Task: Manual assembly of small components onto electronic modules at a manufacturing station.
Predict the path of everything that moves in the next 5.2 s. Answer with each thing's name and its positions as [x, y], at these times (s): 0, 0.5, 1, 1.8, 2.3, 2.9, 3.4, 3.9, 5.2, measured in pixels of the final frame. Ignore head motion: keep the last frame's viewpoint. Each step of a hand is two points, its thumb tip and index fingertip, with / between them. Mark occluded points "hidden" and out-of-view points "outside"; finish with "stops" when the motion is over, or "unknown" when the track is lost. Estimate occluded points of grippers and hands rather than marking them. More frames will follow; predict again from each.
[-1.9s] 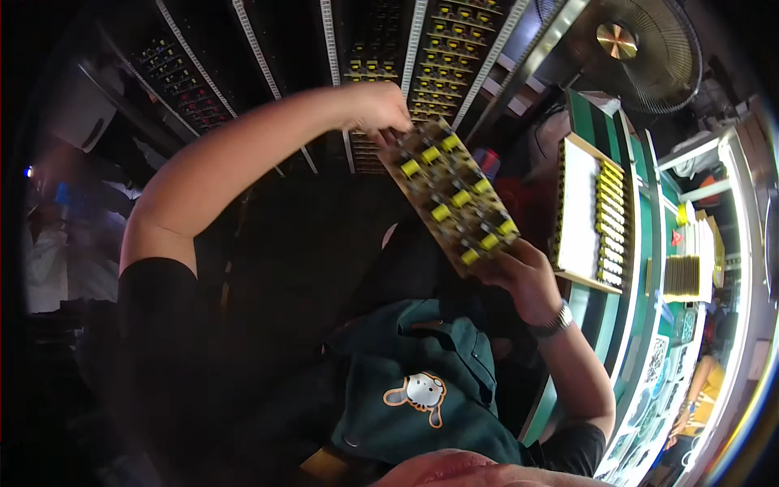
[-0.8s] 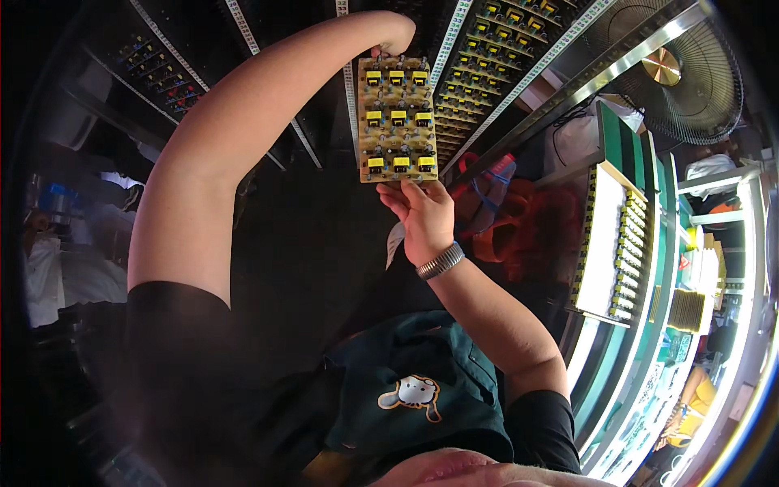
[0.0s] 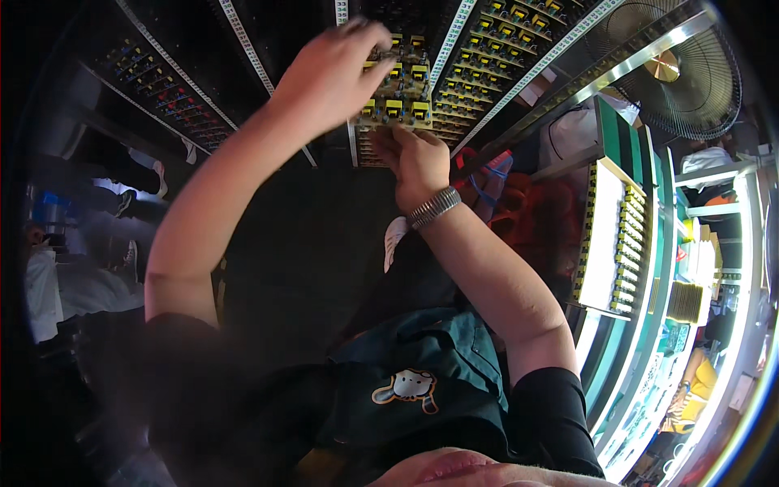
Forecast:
circuit board panel with yellow transformers: [397, 78] [389, 48] [377, 29] hidden hidden hidden hidden hidden hidden
circuit board panel with yellow transformers: hidden hidden hidden hidden outside outside outside outside [593, 469]
circuit board panel with yellow transformers: hidden hidden hidden hidden hidden outside outside outside [522, 486]
left hand: [383, 66]/[385, 50] [356, 275]/[359, 269] [380, 304]/[380, 301] [505, 289]/[510, 282] [570, 461]/[573, 466] outside outside outside outside
right hand: [400, 128]/[395, 128] [396, 101]/[396, 95] [394, 64]/[395, 61] [556, 248]/[549, 233] outside outside outside outside outside

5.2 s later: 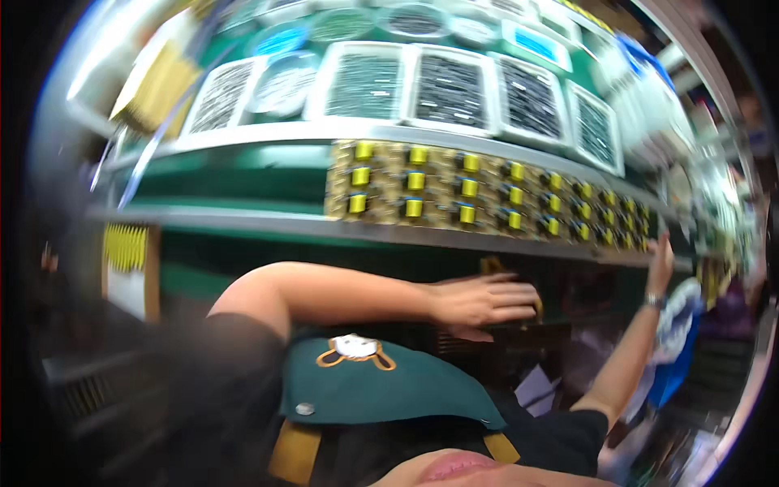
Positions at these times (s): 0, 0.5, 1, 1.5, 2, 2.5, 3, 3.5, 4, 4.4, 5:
circuit board panel with yellow transformers: [411, 181] [299, 192] [205, 207] [210, 196] [251, 174] [227, 188] [212, 199] [182, 337] [196, 422] [189, 436] [186, 428]
circuit board panel with yellow transformers: [551, 203] [494, 192] [436, 180] [414, 176] [372, 213] stops
circuit board panel with yellow transformers: [626, 223] [575, 219] [524, 210] [504, 204] [500, 212] [497, 220] stops
left hand: [485, 333]/[524, 306] [189, 209]/[192, 207] [187, 197]/[192, 203] [188, 191]/[191, 196] [181, 189]/[183, 194] [174, 191]/[180, 195] [159, 209]/[168, 211] [139, 370]/[148, 363] [173, 435]/[180, 436] [168, 436]/[173, 438] [165, 426]/[169, 426]
right hand: [663, 231]/[647, 238] [628, 241]/[617, 245] [569, 234]/[572, 238] [540, 194]/[556, 193] [218, 181]/[251, 183] [218, 178]/[269, 185] [204, 179]/[251, 194] [156, 320]/[189, 349] [172, 434]/[203, 435] [178, 451]/[200, 450] [173, 449]/[193, 447]

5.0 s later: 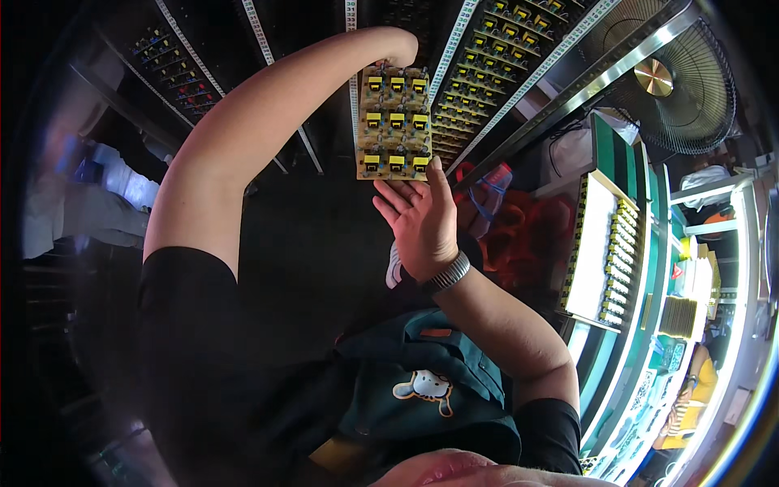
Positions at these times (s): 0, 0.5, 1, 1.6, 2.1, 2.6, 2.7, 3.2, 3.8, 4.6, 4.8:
circuit board panel with yellow transformers: [394, 122] [391, 102] [394, 78] [393, 57] [397, 41] [406, 49] stops
circuit board panel with yellow transformers: [575, 459] [575, 459] [575, 459] [575, 459] [575, 459] [575, 459] [575, 459] [575, 459] [587, 455] [589, 452] [595, 445]
left hand: [390, 57]/[385, 62] [381, 53]/[379, 49] [323, 125]/[335, 113] [368, 280]/[375, 275] [373, 283]/[379, 278] [382, 287]/[389, 281] [388, 285]/[393, 278] [591, 357]/[592, 357] [613, 423]/[609, 421] [613, 422]/[611, 420] [618, 416]/[616, 414]
right hand: [439, 155]/[395, 168] [439, 133]/[388, 145] [448, 107]/[393, 122] [454, 67]/[402, 95] [453, 44]/[403, 73] [460, 46]/[404, 72] [458, 66]/[404, 88] [593, 397]/[589, 376] [587, 486]/[591, 476] outside/[586, 485] [584, 485]/[584, 479]

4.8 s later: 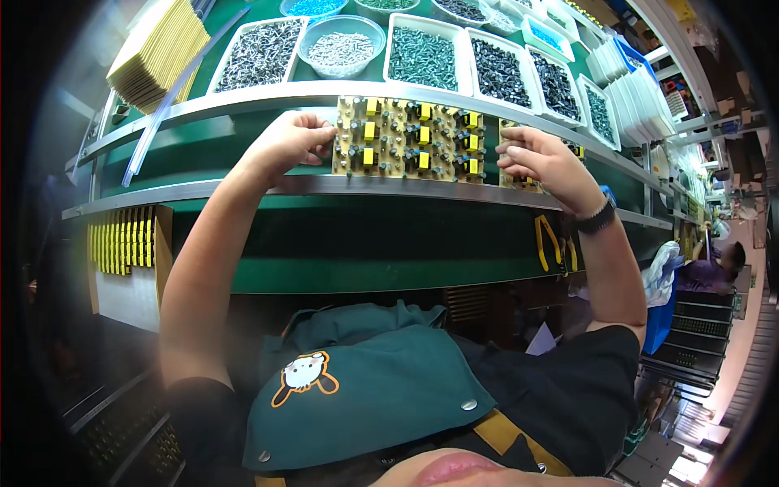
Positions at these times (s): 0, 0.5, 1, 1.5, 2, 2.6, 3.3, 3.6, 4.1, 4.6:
circuit board panel with yellow transformers: [415, 138] [402, 152] [326, 275] outside outside outside outside outside outside outside
left hand: [334, 132]/[332, 141] [334, 143]/[330, 153] [276, 243]/[285, 253] [192, 437]/[197, 433] [193, 469]/[197, 466] [185, 475]/[189, 474] [180, 469]/[179, 466] outside [283, 483]/[278, 484] [298, 458]/[295, 456]
right hand: [508, 149]/[497, 137] [485, 165]/[476, 147] [480, 233]/[453, 200] [252, 419]/[232, 395] [226, 473]/[226, 470] outside/[224, 484] outside outside outside/[211, 485] outside/[197, 481]

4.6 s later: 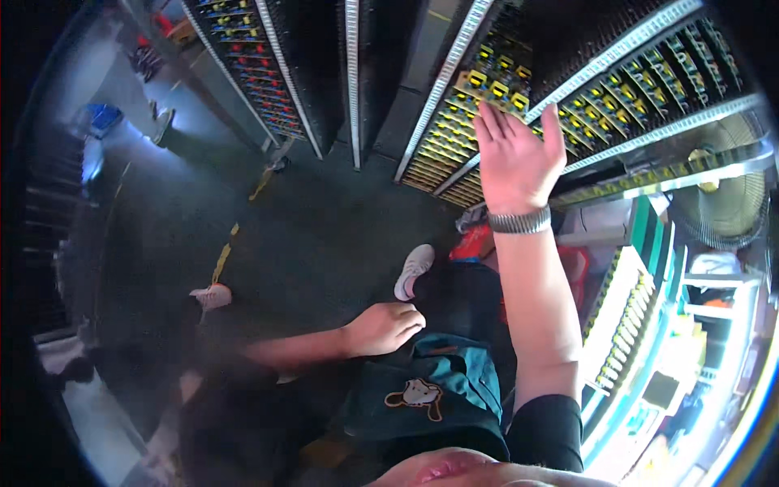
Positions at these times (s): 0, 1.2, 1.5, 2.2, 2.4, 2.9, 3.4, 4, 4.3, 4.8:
circuit board panel with yellow transformers: outside outside outside [596, 438] [595, 438] [614, 432] [601, 401] [531, 198] [506, 148] [504, 128]
left hand: [416, 329]/[419, 324] [477, 280]/[486, 279] [604, 405]/[611, 400] [627, 443]/[613, 431] [627, 442]/[612, 431] [648, 427]/[633, 416] [628, 370]/[614, 359] [503, 93]/[489, 95] [474, 60]/[463, 61] [477, 50]/[468, 54]
right hand: [554, 106]/[495, 105] [592, 359]/[583, 322] [626, 462]/[629, 454] [580, 453]/[580, 452] [579, 453]/[580, 452] [600, 457]/[604, 453] [602, 440]/[600, 435] [525, 260]/[518, 252] [499, 218]/[492, 212] [493, 196]/[487, 193]

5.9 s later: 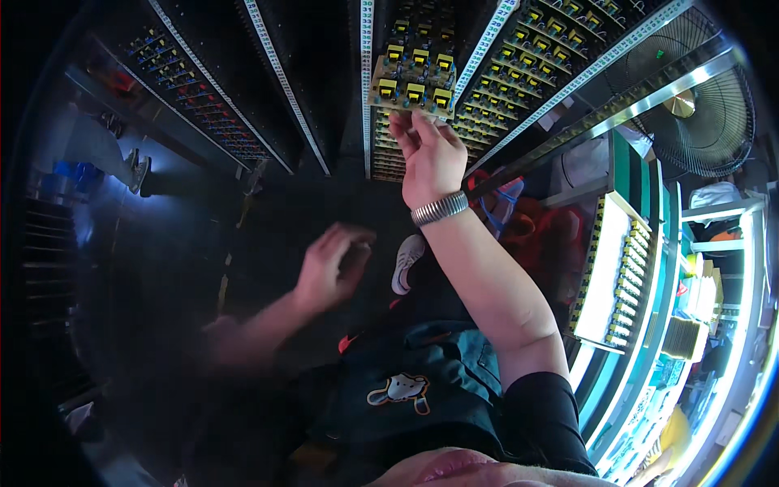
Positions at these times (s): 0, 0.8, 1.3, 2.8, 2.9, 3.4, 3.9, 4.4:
circuit board panel with yellow transformers: [416, 63] [423, 29] [436, 24] hidden hidden hidden hidden hidden
bare tan circuit board: hidden hidden hidden [719, 353] [719, 353] [716, 331] [721, 340] [642, 440]
left hand: [363, 253]/[370, 238] [398, 315]/[403, 306] [412, 319]/[416, 313] [703, 363]/[705, 358] [710, 347]/[715, 336] [703, 337]/[720, 310] [710, 342]/[730, 312] [617, 430]/[657, 418]
right hand: [421, 113]/[420, 117] [425, 63]/[418, 81] [433, 56]/[427, 76] [610, 451]/[615, 448] [613, 439]/[615, 436] [615, 435]/[613, 435] [635, 481]/[641, 482] [582, 471]/[588, 470]

